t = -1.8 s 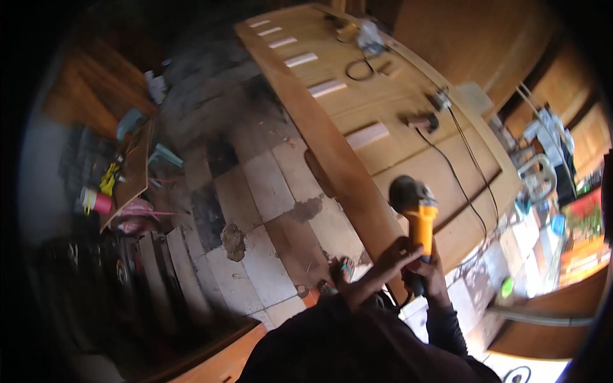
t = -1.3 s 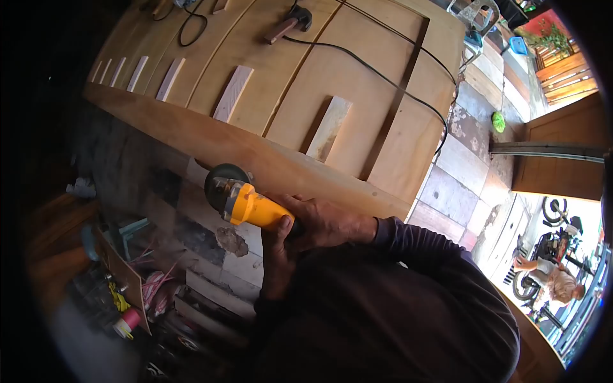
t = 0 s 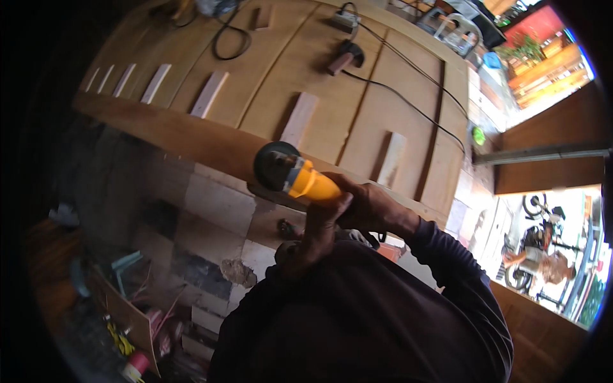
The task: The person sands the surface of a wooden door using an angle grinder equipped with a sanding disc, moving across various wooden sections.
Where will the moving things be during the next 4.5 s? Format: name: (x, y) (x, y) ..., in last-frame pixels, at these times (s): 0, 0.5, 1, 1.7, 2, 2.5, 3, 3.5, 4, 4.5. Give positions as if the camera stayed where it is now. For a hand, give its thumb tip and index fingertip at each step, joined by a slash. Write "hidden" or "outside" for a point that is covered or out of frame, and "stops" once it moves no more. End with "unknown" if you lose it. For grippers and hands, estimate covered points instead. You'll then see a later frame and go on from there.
yellow angle grinder: (311, 185) (328, 158) (329, 154) (337, 129) (329, 139) (333, 123) (340, 100) (340, 126) (348, 105) (345, 117)
left hand: (346, 197)/(340, 184) (358, 166)/(353, 160) (358, 156)/(352, 151) (365, 131)/(361, 130) (358, 138)/(353, 137) (361, 123)/(359, 123) (367, 104)/(363, 107) (370, 129)/(368, 129) (374, 108)/(370, 109) (372, 120)/(365, 121)
right hand: (335, 222)/(325, 178) (351, 192)/(339, 154) (353, 182)/(340, 145) (353, 166)/(344, 127) (348, 175)/(336, 135) (352, 156)/(340, 121) (354, 134)/(347, 105) (361, 163)/(351, 127) (363, 138)/(355, 104) (363, 148)/(354, 116)

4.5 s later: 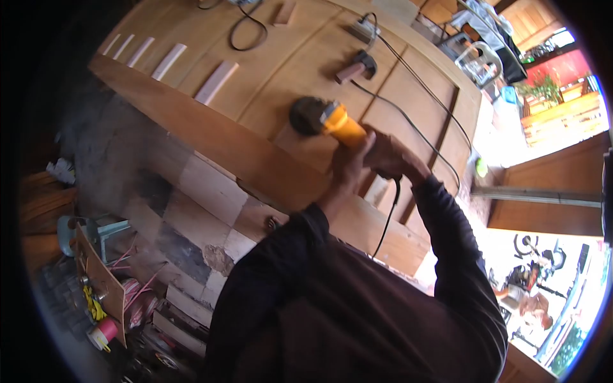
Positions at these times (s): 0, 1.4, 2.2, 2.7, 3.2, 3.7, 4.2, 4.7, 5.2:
yellow angle grinder: (343, 128) (343, 115) (336, 104) (322, 138) (323, 145) (328, 142) (314, 147) (323, 143) (325, 147)
left hand: (370, 136)/(364, 135) (370, 121)/(368, 122) (363, 110)/(360, 112) (350, 141)/(348, 141) (352, 148)/(351, 148) (355, 147)/(353, 147) (343, 149)/(344, 148) (351, 148)/(349, 146) (352, 151)/(352, 149)
right hand: (355, 162)/(352, 129) (354, 152)/(351, 118) (346, 140)/(342, 106) (341, 174)/(332, 136) (343, 179)/(335, 140) (343, 178)/(338, 138) (334, 184)/(326, 142) (339, 180)/(331, 139) (342, 182)/(334, 142)

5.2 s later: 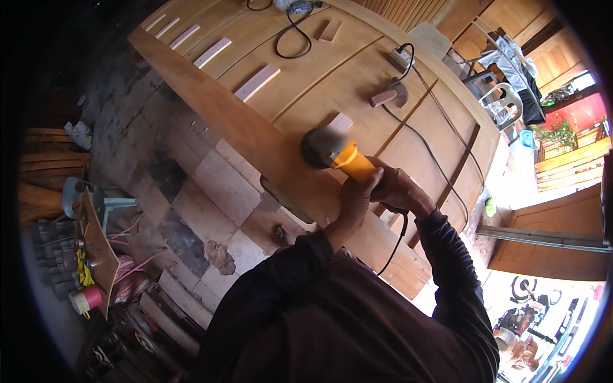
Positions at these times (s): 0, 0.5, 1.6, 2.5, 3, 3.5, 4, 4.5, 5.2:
yellow angle grinder: (352, 163) (377, 146) (367, 127) (375, 129) (361, 162) (374, 140) (355, 180) (389, 262) (475, 312)
left hand: (377, 170)/(376, 169) (399, 154)/(397, 151) (392, 138)/(389, 138) (397, 142)/(393, 143) (387, 171)/(382, 170) (398, 152)/(393, 151) (378, 199)/(375, 192) (394, 292)/(390, 276) (440, 294)/(446, 279)
right hand: (364, 197)/(361, 160) (383, 177)/(384, 144) (374, 162)/(373, 131) (378, 165)/(378, 136) (373, 197)/(370, 162) (381, 176)/(382, 143) (361, 225)/(371, 185) (365, 295)/(395, 267) (453, 322)/(461, 315)

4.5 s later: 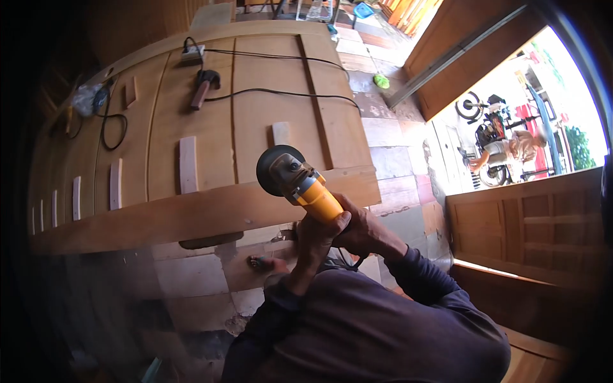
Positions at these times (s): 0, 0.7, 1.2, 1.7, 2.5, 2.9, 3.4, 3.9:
yellow angle grinder: (316, 198) (440, 156) (438, 126) (402, 74) (364, 85) (340, 120) (319, 139) (308, 128)
left hand: (346, 214)/(333, 206) (394, 175)/(384, 160) (379, 169)/(363, 146) (377, 166)/(358, 150) (374, 100)/(362, 100) (356, 110)/(340, 117) (331, 128)/(322, 132) (318, 120)/(316, 122)
right hand: (327, 241)/(324, 196) (432, 181)/(433, 170) (433, 146)/(431, 144) (408, 94)/(402, 96) (392, 98)/(374, 92) (370, 129)/(346, 121) (352, 146)/(320, 135) (341, 136)/(311, 124)

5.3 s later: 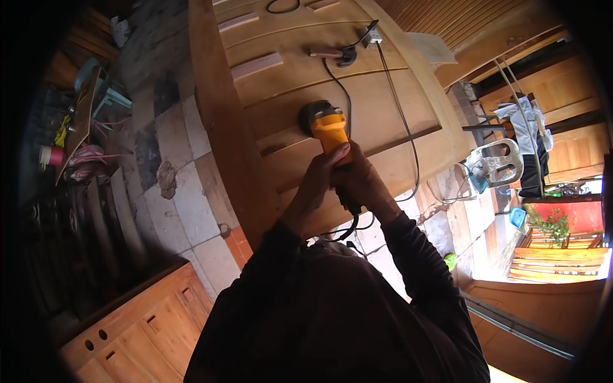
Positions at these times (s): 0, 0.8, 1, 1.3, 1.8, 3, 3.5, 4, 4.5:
yellow angle grinder: (331, 137) (338, 138) (337, 142) (334, 143) (325, 149) (307, 156) (292, 163) (293, 165) (288, 165)
left hand: (343, 144)/(349, 155) (350, 148)/(355, 159) (351, 153)/(353, 162) (347, 154)/(350, 161) (336, 160)/(341, 169) (314, 170)/(320, 174) (301, 173)/(310, 177) (300, 176)/(309, 183) (293, 179)/(304, 183)
right hand: (331, 172)/(340, 144) (337, 178)/(345, 150) (337, 180)/(346, 152) (333, 184)/(341, 155) (318, 188)/(331, 160) (299, 197)/(317, 163) (285, 202)/(305, 164) (283, 203)/(303, 169) (280, 205)/(300, 171)

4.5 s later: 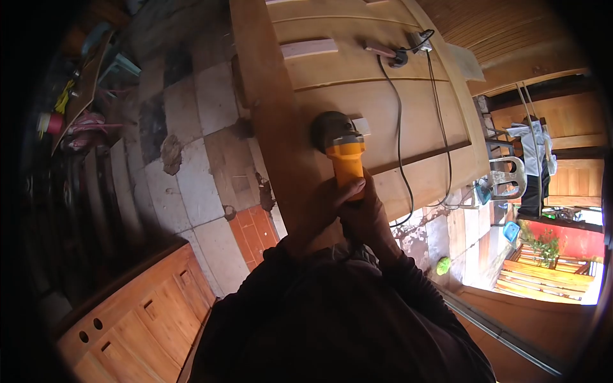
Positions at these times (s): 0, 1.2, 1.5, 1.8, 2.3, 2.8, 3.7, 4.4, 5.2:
yellow angle grinder: (347, 163) (368, 149) (392, 148) (389, 153) (386, 155) (380, 158) (377, 153) (365, 163) (357, 157)
left hand: (356, 179)/(357, 183) (378, 164)/(379, 167) (400, 164)/(400, 172) (398, 169)/(397, 173) (396, 172)/(396, 176) (391, 171)/(393, 175) (387, 170)/(387, 173) (377, 178)/(379, 181) (369, 171)/(371, 174)
right hand: (336, 204)/(356, 170) (361, 188)/(378, 155) (383, 186)/(394, 160) (378, 192)/(391, 164) (376, 194)/(389, 168) (371, 195)/(385, 169) (370, 192)/(386, 162) (359, 201)/(376, 170) (353, 193)/(369, 162)

